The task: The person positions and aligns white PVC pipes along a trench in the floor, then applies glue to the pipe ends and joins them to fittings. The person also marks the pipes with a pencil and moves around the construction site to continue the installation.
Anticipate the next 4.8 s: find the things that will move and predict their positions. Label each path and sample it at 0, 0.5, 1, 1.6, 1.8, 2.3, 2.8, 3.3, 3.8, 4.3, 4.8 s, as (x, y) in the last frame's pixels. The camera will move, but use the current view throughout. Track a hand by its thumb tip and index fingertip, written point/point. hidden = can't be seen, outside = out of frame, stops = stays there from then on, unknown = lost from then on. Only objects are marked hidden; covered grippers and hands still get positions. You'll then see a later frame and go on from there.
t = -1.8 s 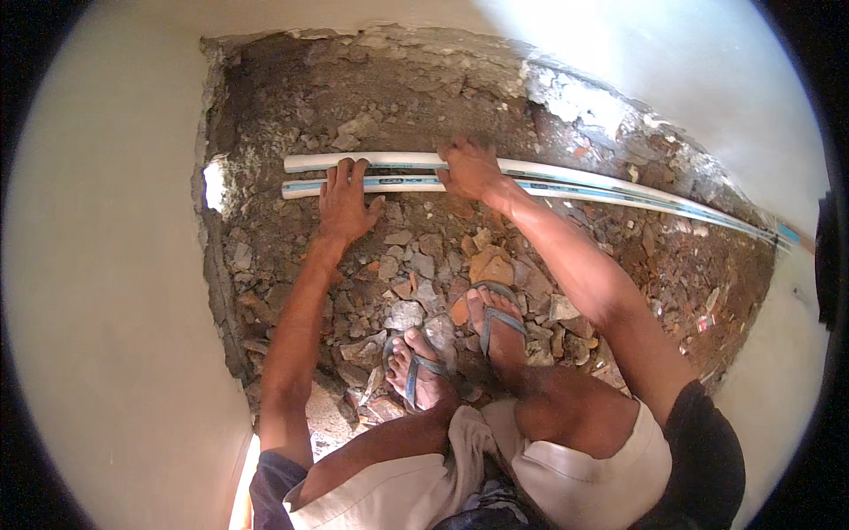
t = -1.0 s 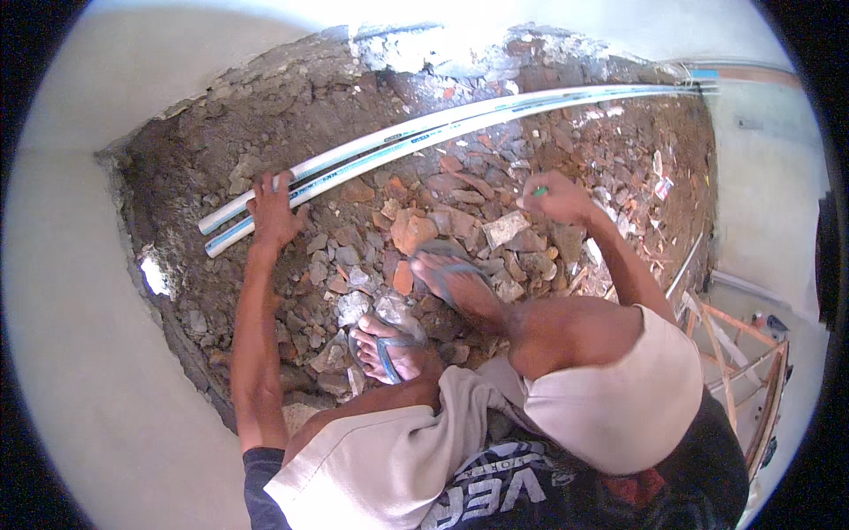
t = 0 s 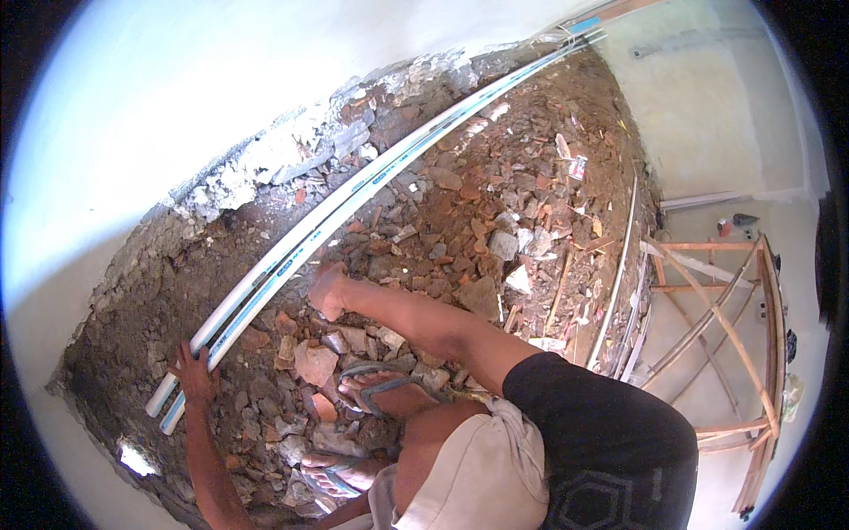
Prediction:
white PVC pipe with blue stripe: (348, 189) (340, 193) (312, 211) (287, 237) (275, 249) (275, 251) (280, 242) (279, 244) (282, 241) stops
white PVC pipe with blue stripe: (356, 200) (347, 206) (321, 224) (297, 252) (290, 262) (289, 263) (291, 256) (289, 258) (293, 254) (290, 254) (287, 252)
small green and orange tool: hidden hidden hidden hidden hidden hidden (300, 297) (339, 264) (322, 287) (305, 311) (290, 321)
gray-brown rubble stone: hidden hidden hidden (325, 298) (328, 297) (316, 296) (284, 305) (321, 270) (342, 247) (283, 309) (267, 318)
right hand: (337, 312)/(326, 298) (334, 307)/(323, 295) (338, 307)/(327, 293) (346, 305)/(330, 287) (350, 307)/(329, 284) (337, 304)/(308, 274) (301, 320)/(285, 280) (328, 289)/(333, 253) (352, 266)/(356, 232) (297, 330)/(295, 293) (279, 338)/(277, 302)

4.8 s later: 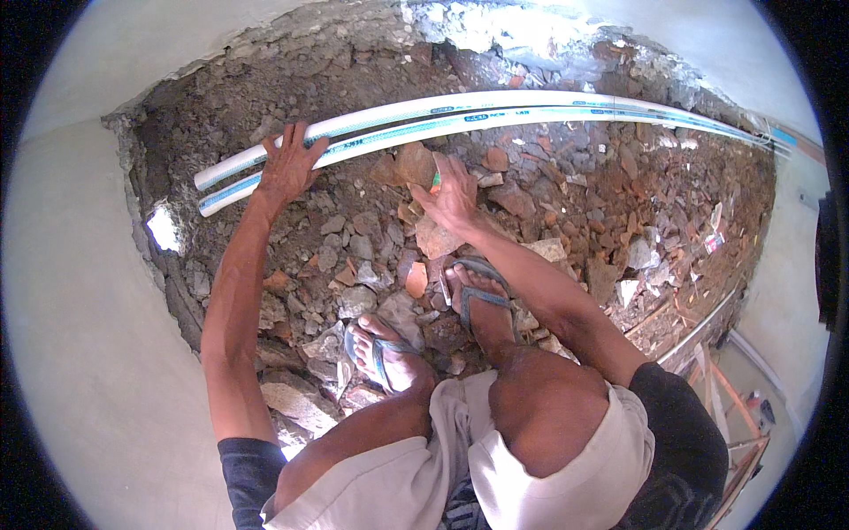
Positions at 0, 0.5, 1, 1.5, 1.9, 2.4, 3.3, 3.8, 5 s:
white PVC pipe with blue stripe: (478, 101) (488, 99) (510, 102) (503, 99) (479, 107) (479, 108) (437, 116) (382, 130) (385, 128)
white PVC pipe with blue stripe: (478, 119) (488, 118) (510, 119) (501, 118) (479, 127) (481, 128) (443, 137) (394, 154) (394, 154)
small green and orange tool: (436, 180) (421, 162) (416, 167) (413, 165) (424, 167) (424, 166) (498, 179) (561, 146) (481, 132)
left hand: (309, 170)/(319, 145) (301, 175)/(311, 142) (294, 175)/(304, 148) (304, 178)/(308, 147) (311, 178)/(321, 153) (315, 179)/(323, 153) (333, 171)/(334, 148) (200, 184)/(209, 192) (201, 191)/(211, 184)
right hand: (415, 189)/(435, 156) (402, 163)/(428, 142) (395, 163)/(424, 142) (393, 159)/(426, 136) (400, 161)/(420, 147) (403, 158)/(423, 148) (470, 161)/(471, 164) (522, 150)/(504, 132) (476, 143)/(465, 99)

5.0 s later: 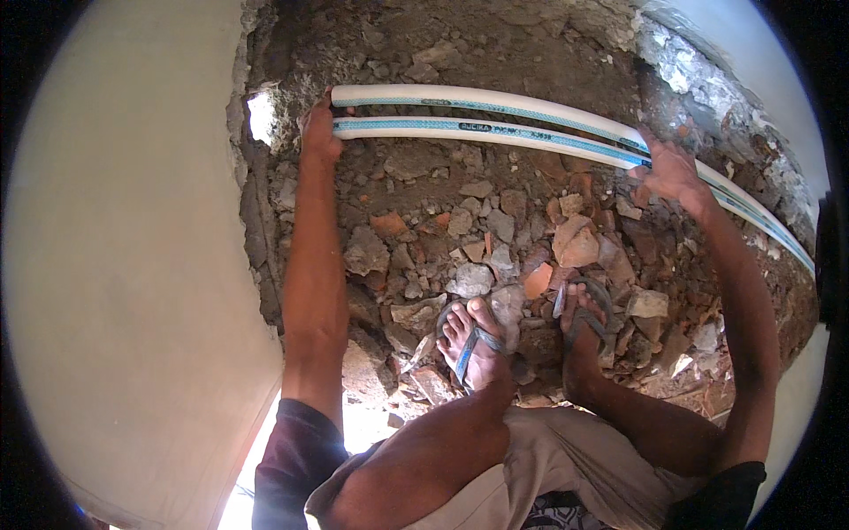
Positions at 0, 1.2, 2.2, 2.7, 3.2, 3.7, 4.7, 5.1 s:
white PVC pipe with blue stripe: (564, 114) (557, 113) (562, 110) (580, 118) stops
small green and orange tool: (647, 164) (644, 162) (643, 166) (640, 186) (643, 197) (627, 191) (591, 215) (581, 220)
left hand: (323, 90)/(336, 88) (269, 108)/(251, 111) (274, 99)/(262, 100) (278, 109)/(267, 106) (266, 116)/(263, 111) (266, 116)/(257, 114) (255, 95)/(256, 86) (237, 103)/(235, 103)
right hand: (640, 173)/(643, 126) (632, 167)/(631, 119) (627, 172)/(631, 123) (620, 192)/(627, 144) (625, 204)/(632, 157) (610, 201)/(615, 155) (577, 225)/(571, 176) (562, 230)/(561, 181)

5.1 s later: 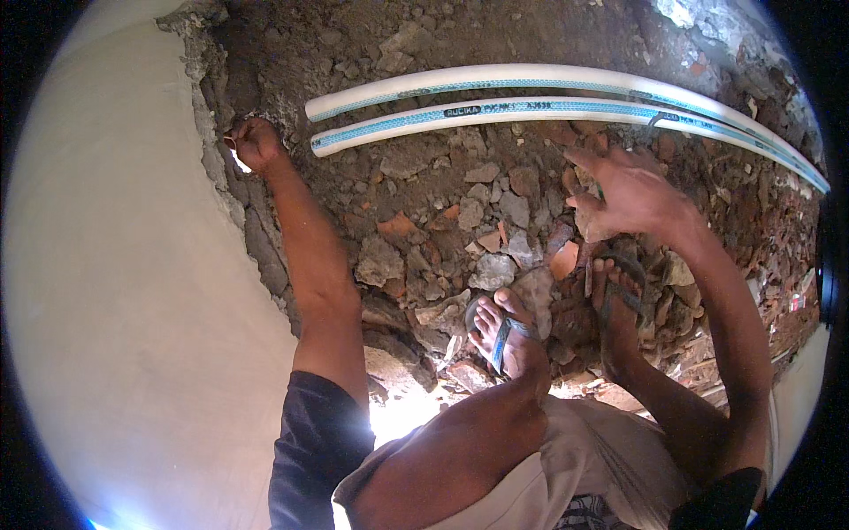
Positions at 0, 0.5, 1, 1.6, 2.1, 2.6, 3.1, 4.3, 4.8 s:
white PVC pipe with blue stripe: (570, 107) (570, 107) (570, 107) (570, 107) (593, 112) (596, 110) (587, 112) (597, 109) (597, 109)
small green and orange tool: (600, 193) hidden hidden (518, 222) (503, 214) (502, 212) (516, 184) (520, 180) (538, 153)
left hand: (226, 134)/(224, 135) (302, 103)/(285, 95) (296, 122)/(272, 120) (313, 147)/(302, 140) (353, 134)/(351, 117) (347, 133)/(349, 118) (335, 150)/(332, 132) (283, 140)/(294, 138) (313, 186)/(323, 142)
right hand: (580, 208)/(572, 152) (575, 205)/(566, 154) (565, 219)/(557, 165) (519, 257)/(500, 230) (495, 247)/(491, 211) (490, 245)/(492, 212) (506, 215)/(505, 184) (503, 207)/(505, 180) (529, 179)/(517, 132)

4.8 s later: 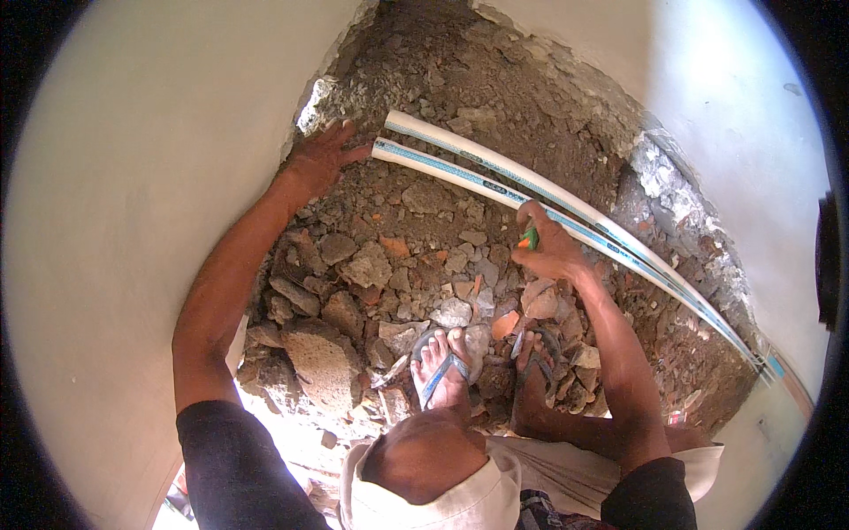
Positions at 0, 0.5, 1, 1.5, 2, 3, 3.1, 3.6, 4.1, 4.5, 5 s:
small green and orange tool: (529, 238) (551, 243) (548, 241) (545, 239) stops
left hand: (335, 174)/(369, 146) (354, 181)/(379, 142) (374, 187)/(388, 112) (367, 188)/(381, 147) (320, 164)/(358, 134) (373, 193)/(387, 113) (370, 192)/(388, 112) (347, 182)/(378, 144) (306, 180)/(372, 139) (325, 178)/(368, 146) (358, 190)/(386, 117)
right hand: (516, 253)/(521, 219) (543, 254)/(548, 202) (542, 251)/(550, 206) (539, 248)/(549, 203) (545, 246)/(552, 199) (538, 245)/(549, 203) (539, 244)/(551, 202) (541, 241)/(549, 200) (540, 245)/(549, 202) (534, 245)/(544, 202) (540, 247)/(548, 204)

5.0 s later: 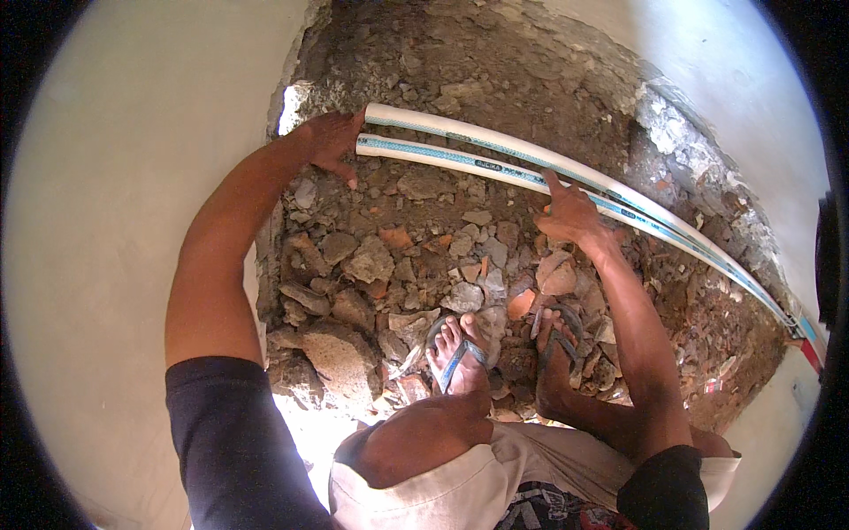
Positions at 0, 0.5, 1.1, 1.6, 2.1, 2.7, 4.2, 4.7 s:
white PVC pipe with blue stripe: (584, 174) (584, 174) (584, 174) (584, 174) (584, 174) (591, 181) (580, 183) (527, 187)
left hand: (352, 186)/(370, 109) (344, 186)/(367, 138) (334, 126)/(337, 102) (378, 125)/(369, 132) (358, 128)/(351, 124) (362, 71)/(372, 86) (380, 88)/(377, 92) (352, 113)/(344, 107)

